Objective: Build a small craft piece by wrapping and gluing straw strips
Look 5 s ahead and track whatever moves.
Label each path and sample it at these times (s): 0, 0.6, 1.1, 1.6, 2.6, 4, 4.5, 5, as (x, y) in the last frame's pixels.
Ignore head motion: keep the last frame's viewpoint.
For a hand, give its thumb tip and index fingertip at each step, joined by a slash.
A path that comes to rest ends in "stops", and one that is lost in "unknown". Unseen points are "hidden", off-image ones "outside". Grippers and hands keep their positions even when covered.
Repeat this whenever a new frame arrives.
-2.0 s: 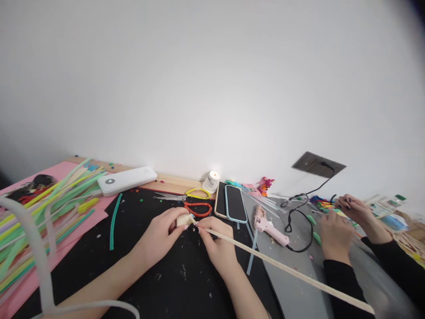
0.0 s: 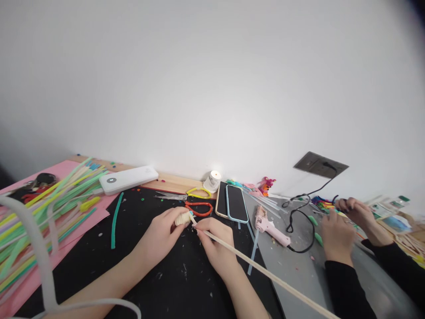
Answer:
small cream wrapped craft piece: (184, 218) (184, 217) (185, 217) (185, 216) (185, 217) (190, 225) stops
long cream straw strip: (264, 271) (251, 274) (244, 272) (257, 269) (266, 251) (248, 228) stops
left hand: (186, 221)/(191, 214) (188, 221)/(191, 214) (191, 220)/(192, 214) (191, 221)/(192, 216) (191, 221)/(190, 215) (194, 227)/(196, 227) stops
right hand: (200, 229)/(193, 232) (198, 231)/(189, 232) (199, 229)/(191, 232) (203, 225)/(194, 225) (199, 226)/(198, 235) (200, 226)/(203, 231) stops

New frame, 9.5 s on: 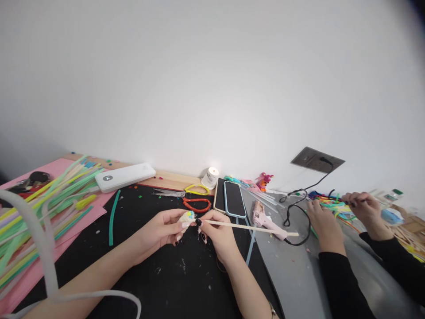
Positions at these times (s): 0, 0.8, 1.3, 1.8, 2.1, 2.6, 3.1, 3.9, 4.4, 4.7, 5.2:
small cream wrapped craft piece: (187, 219) (186, 215) (183, 215) (185, 218) (186, 223) (187, 228) (189, 234) (186, 224) (186, 222) stops
long cream straw strip: (247, 228) (251, 232) (240, 266) (260, 248) (253, 209) (238, 200) (220, 199) (210, 192) (214, 188) (213, 185) (209, 187)
pink hot glue gun: (266, 222) (266, 222) (266, 222) (266, 222) (266, 222) (266, 222) (266, 222) (263, 217) (262, 215) (268, 205) (220, 220)
left hand: (191, 222)/(195, 220) (192, 223)/(189, 213) (188, 218)/(189, 213) (188, 224)/(188, 216) (192, 225)/(185, 223) (193, 230)/(181, 227) (191, 239)/(183, 234) (191, 227)/(181, 223) (191, 225)/(180, 221) (189, 225)/(178, 220) (187, 225)/(179, 223)
right hand: (198, 221)/(199, 225) (197, 220)/(199, 226) (194, 226)/(192, 219) (200, 220)/(196, 222) (200, 218)/(198, 218) (201, 218)/(200, 220) (204, 215)/(207, 222) (253, 214)/(250, 204) (267, 225)/(267, 215) (263, 214)/(262, 209) (215, 231)/(210, 215)

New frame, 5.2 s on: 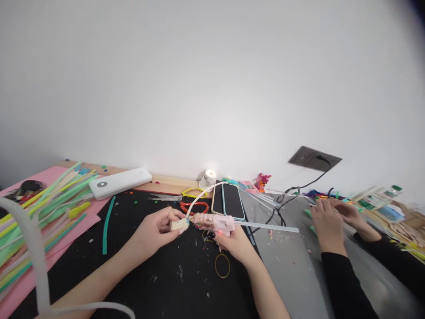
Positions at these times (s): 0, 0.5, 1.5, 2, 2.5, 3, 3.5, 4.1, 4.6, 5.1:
left hand: (183, 230)/(175, 228) (184, 231)/(175, 229) (183, 224)/(173, 223) (184, 224)/(173, 223) (184, 227)/(173, 226) (183, 232)/(176, 228) (184, 226)/(173, 223) (185, 223)/(175, 222) (185, 220)/(175, 223) (185, 219)/(174, 224)

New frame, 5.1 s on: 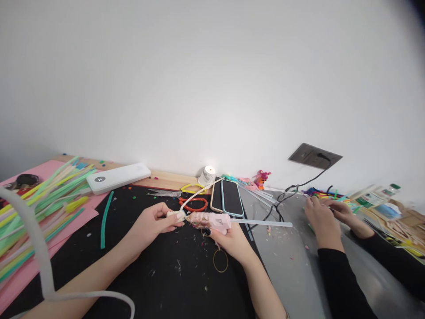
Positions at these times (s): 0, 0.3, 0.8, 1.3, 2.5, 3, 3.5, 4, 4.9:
small cream wrapped craft piece: (176, 216) (177, 215) (178, 216) (177, 216) (176, 214) (178, 215) (181, 217) (185, 222) (184, 227)
long cream straw strip: (200, 191) (201, 191) (202, 191) (202, 191) (204, 198) (206, 194) (204, 188) (210, 182) (251, 212)
pink hot glue gun: (212, 222) (213, 222) (212, 222) (212, 222) hidden (222, 215) (254, 212) (256, 214) (263, 220)
left hand: (184, 214)/(173, 219) (183, 213)/(173, 219) (181, 210)/(174, 219) (180, 209)/(175, 219) (177, 206)/(180, 213) (180, 209)/(179, 213) (183, 215)/(182, 213) (187, 227)/(186, 218) (186, 233)/(182, 226)

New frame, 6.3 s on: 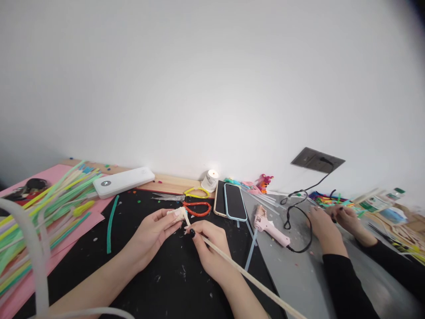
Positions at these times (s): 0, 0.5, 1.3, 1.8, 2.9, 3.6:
long cream straw strip: (247, 275) (239, 273) (246, 271) (249, 271) (246, 264) (246, 255)
left hand: (178, 213)/(177, 214) (176, 211)/(178, 209) (184, 214)/(188, 212) (188, 221)/(190, 211) (184, 222)/(187, 209) (186, 219)/(186, 213)
right hand: (195, 233)/(187, 237) (196, 230)/(184, 228) (198, 228)/(189, 227) (198, 227)/(189, 227) (195, 228)/(187, 232) (196, 226)/(189, 228)

